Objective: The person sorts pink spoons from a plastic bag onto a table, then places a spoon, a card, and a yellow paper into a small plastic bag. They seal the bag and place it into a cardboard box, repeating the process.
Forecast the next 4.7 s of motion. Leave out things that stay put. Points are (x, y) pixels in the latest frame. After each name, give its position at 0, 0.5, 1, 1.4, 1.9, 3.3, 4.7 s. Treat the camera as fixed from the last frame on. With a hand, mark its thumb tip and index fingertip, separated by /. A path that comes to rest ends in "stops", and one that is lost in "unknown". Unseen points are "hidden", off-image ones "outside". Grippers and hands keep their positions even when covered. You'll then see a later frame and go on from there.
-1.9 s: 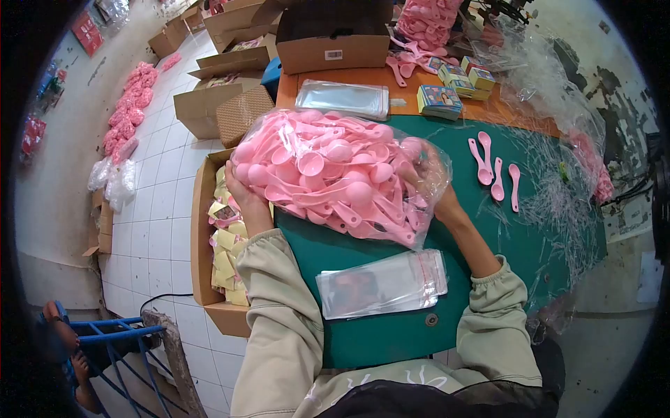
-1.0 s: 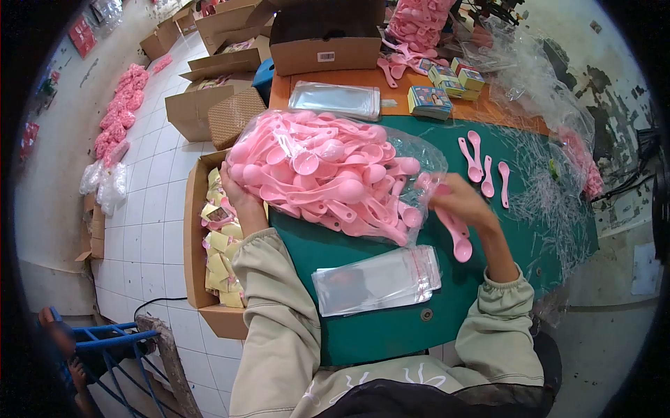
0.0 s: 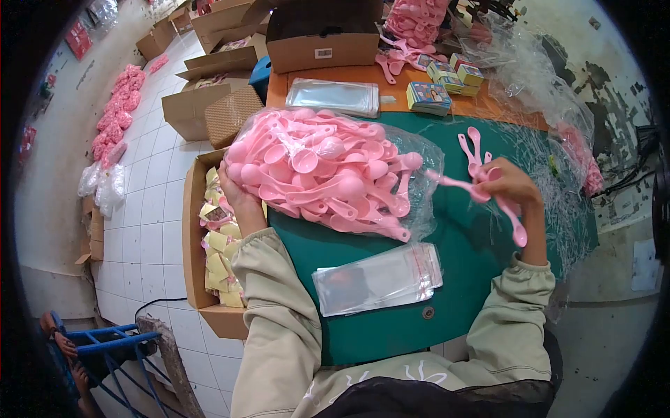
bunch of pink spoons: (487, 193) (476, 150) (476, 150) (476, 150) hidden hidden hidden
bunch of pink spoons: hidden hidden hidden (419, 193) (434, 209) stops
right hand: (479, 188)/(484, 191) (432, 207)/(418, 191) (397, 214)/(386, 194) (420, 200)/(414, 186) (452, 196)/(448, 186) (495, 168)/(489, 144) (437, 224)/(434, 189)

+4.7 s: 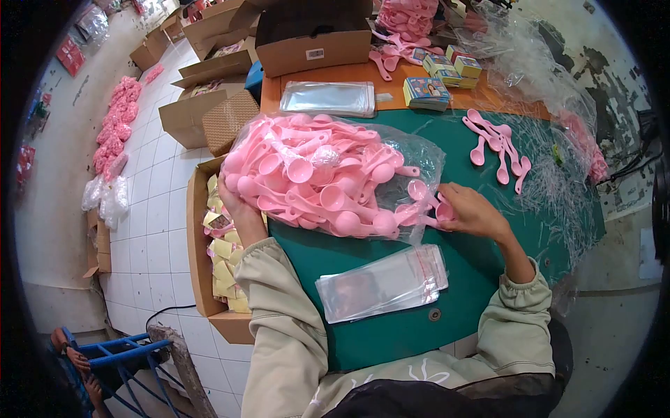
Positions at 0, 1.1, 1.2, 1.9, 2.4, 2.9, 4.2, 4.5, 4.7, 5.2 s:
bunch of pink spoons: (438, 207) (484, 148) hidden hidden hidden hidden hidden hidden hidden hidden
bunch of pink spoons: hidden hidden (399, 220) (429, 216) (509, 162) hidden hidden hidden hidden hidden
bunch of pink spoons: hidden hidden hidden hidden hidden hidden (404, 199) (428, 208) (444, 209) (462, 197)
right hand: (440, 224)/(436, 189) (472, 164)/(471, 149) (429, 226)/(414, 207) (439, 226)/(427, 218) (516, 163)/(504, 154) (400, 202)/(405, 164) (390, 210)/(384, 176) (434, 212)/(420, 169) (449, 218)/(436, 172) (472, 204)/(458, 166)

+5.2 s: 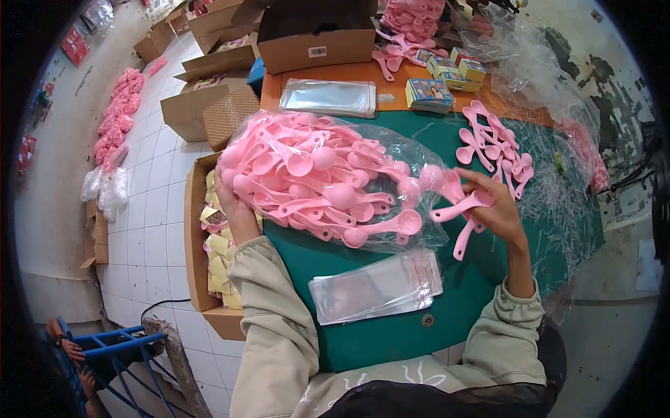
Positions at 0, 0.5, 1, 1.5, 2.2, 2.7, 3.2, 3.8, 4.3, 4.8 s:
bunch of pink spoons: (461, 203) (499, 191) hidden hidden hidden hidden hidden hidden hidden hidden
bunch of pink spoons: hidden hidden hidden (400, 176) (484, 197) hidden hidden hidden hidden hidden
bunch of pink spoons: hidden hidden hidden hidden hidden hidden (403, 178) (457, 218) (511, 166) hidden
left hand: (216, 164)/(228, 151) (216, 164)/(228, 152) (204, 162)/(220, 144) (225, 148)/(238, 136) (228, 150)/(242, 139) (227, 150)/(241, 139) (227, 152)/(241, 140) (229, 150)/(243, 139) (230, 149)/(244, 140) (229, 147)/(242, 134)
right hand: (471, 211)/(458, 171) (504, 183)/(489, 172) (451, 213)/(439, 197) (398, 188)/(400, 160) (477, 201)/(478, 191) (437, 219)/(420, 199) (406, 201)/(399, 180) (467, 239)/(451, 198) (512, 180)/(511, 146) (373, 211)/(353, 186)

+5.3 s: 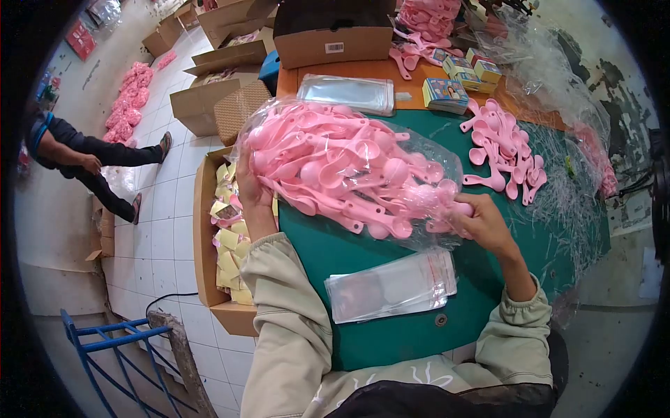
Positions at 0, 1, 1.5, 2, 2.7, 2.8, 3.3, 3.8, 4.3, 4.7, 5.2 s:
bunch of pink spoons: (438, 204) (472, 217) (462, 227) (459, 229) hidden hidden hidden hidden hidden hidden hidden
bunch of pink spoons: hidden hidden hidden hidden hidden (433, 198) (424, 187) (489, 163) hidden hidden hidden
pile of pink spoons: (506, 149) (506, 149) (506, 149) (506, 149) (506, 149) (506, 149) (506, 149) (506, 149) (507, 150) (521, 155) (521, 153)
left hand: (246, 143)/(258, 131) (245, 143)/(249, 132) (240, 142)/(246, 131) (241, 141)/(246, 131) (241, 138)/(257, 123) (249, 141)/(262, 129) (259, 146)/(242, 139) (266, 137)/(249, 130) (261, 136)/(253, 132) (263, 135)/(256, 132) (263, 132)/(267, 125)
right hand: (448, 216)/(443, 214) (486, 218)/(473, 217) (474, 244)/(468, 220) (479, 251)/(470, 228) (443, 217)/(441, 200) (445, 213)/(443, 195) (422, 199)/(426, 175) (496, 175)/(489, 170) (455, 152)/(455, 131) (499, 152)/(503, 139) (413, 220)/(415, 185)

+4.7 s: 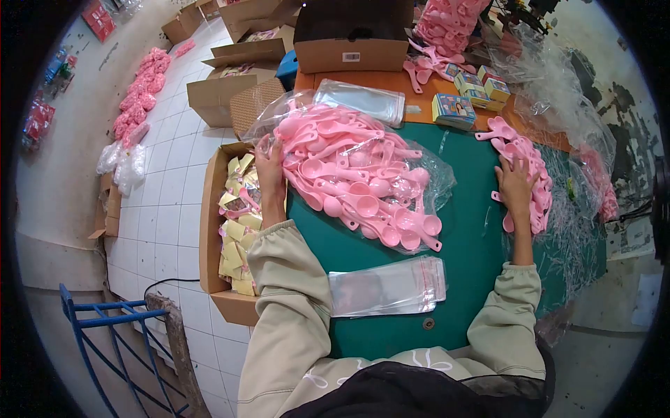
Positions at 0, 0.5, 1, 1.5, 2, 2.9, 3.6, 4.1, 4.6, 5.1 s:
bunch of pink spoons: hidden (413, 214) (448, 225) (427, 215) (432, 208) (444, 224) hidden hidden hidden hidden
pink plastic spoon: hidden hidden hidden hidden hidden hidden (431, 209) (417, 203) (476, 159) (476, 159)
left hand: (278, 136)/(271, 133) (278, 133)/(282, 127) stops
right hand: (500, 169)/(505, 158) (410, 227)/(414, 196) (445, 227)/(437, 223) (411, 235)/(430, 197) (431, 222)/(433, 202) (450, 244)/(448, 228) (449, 227)/(444, 200) (428, 218)/(426, 201) (396, 190)/(397, 161) (422, 208)/(421, 195)

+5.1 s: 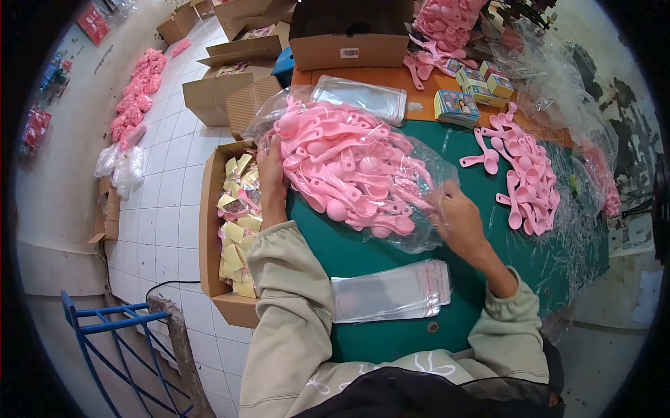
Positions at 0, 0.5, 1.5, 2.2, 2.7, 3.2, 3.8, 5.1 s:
bunch of pink spoons: (424, 199) (529, 167) hidden hidden hidden hidden hidden hidden
bunch of pink spoons: hidden hidden (421, 182) (465, 232) (490, 206) (469, 215) (525, 186) hidden
bunch of pink spoons: hidden hidden hidden hidden hidden hidden (425, 188) (416, 172)
right hand: (427, 211)/(426, 197) (532, 170)/(527, 172) (423, 196)/(419, 167) (462, 246)/(455, 240) (484, 219)/(481, 202) (461, 222)/(454, 222) (525, 196)/(524, 192) (428, 190)/(426, 162)

